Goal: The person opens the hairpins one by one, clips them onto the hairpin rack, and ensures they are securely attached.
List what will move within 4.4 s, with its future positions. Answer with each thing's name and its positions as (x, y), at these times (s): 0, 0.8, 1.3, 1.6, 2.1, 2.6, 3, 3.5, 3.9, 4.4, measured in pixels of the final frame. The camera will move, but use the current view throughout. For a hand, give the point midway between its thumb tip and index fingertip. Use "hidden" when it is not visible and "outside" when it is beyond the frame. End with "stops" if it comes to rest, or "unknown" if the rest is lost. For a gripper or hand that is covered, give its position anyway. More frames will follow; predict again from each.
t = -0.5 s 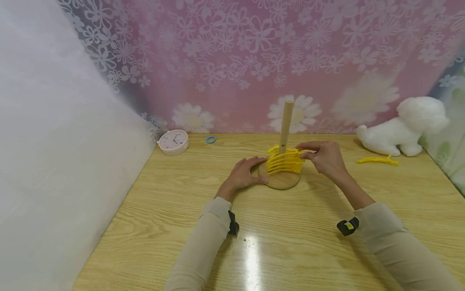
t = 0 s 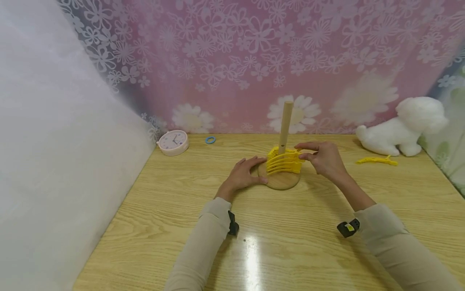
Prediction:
yellow hair clip: (376, 160) (376, 160) (376, 160) (376, 160) (382, 160) (378, 160) (379, 160) (376, 160) (366, 157) (348, 145)
right hand: (302, 152) (312, 149) (356, 151) (375, 156) (389, 156) (394, 160) (388, 165) (387, 166) (378, 160) (363, 145)

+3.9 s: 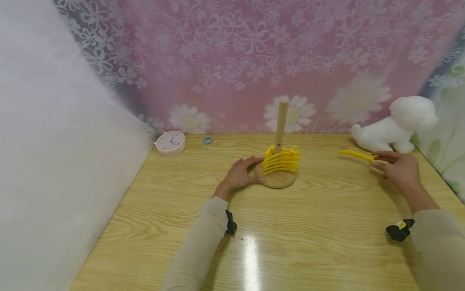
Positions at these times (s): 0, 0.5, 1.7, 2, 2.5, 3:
yellow hair clip: (359, 155) (341, 143) (290, 143) (285, 145) (283, 147) (282, 148)
right hand: (372, 158) (357, 144) (310, 140) (304, 141) (300, 142) (299, 144)

